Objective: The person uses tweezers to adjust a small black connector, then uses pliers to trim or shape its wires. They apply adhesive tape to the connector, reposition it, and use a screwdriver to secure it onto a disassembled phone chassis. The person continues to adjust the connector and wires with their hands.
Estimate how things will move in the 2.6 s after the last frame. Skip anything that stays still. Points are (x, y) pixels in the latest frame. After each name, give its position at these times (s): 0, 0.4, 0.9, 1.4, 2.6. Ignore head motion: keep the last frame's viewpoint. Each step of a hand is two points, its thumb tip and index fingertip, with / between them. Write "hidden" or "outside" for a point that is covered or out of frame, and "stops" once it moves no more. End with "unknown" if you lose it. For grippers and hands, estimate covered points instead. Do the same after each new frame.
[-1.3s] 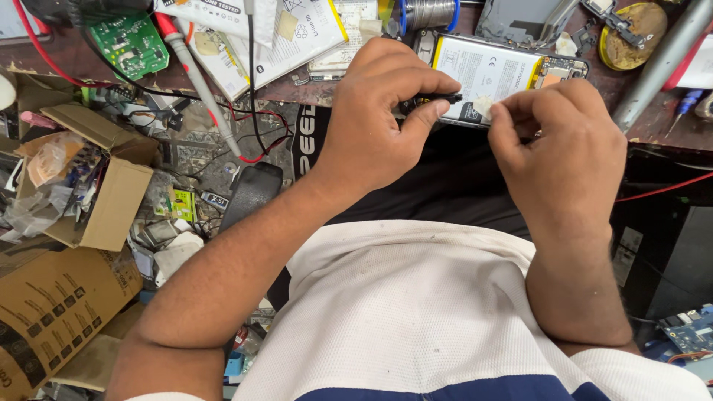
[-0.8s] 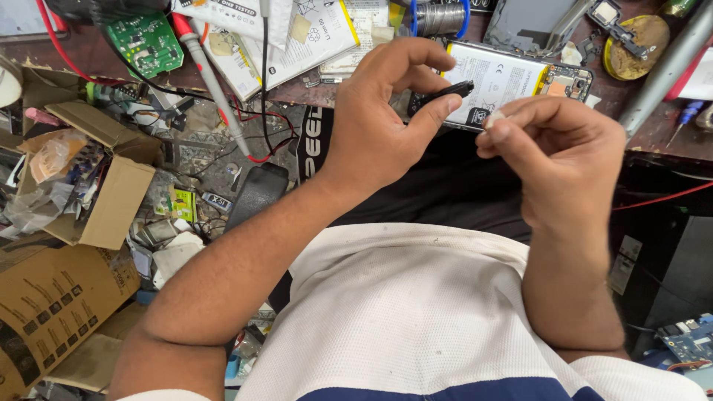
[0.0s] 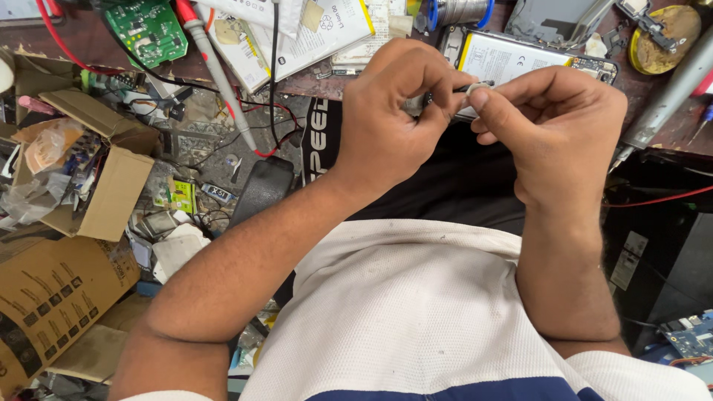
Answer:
left hand: (455, 92)/(442, 98) (446, 97)/(449, 100) (469, 108)/(468, 78) (468, 85)/(474, 70) (462, 75)/(451, 79)
right hand: (479, 91)/(493, 96) (477, 92)/(488, 79) (474, 88)/(491, 92) (468, 100)/(490, 100) (472, 93)/(485, 106)

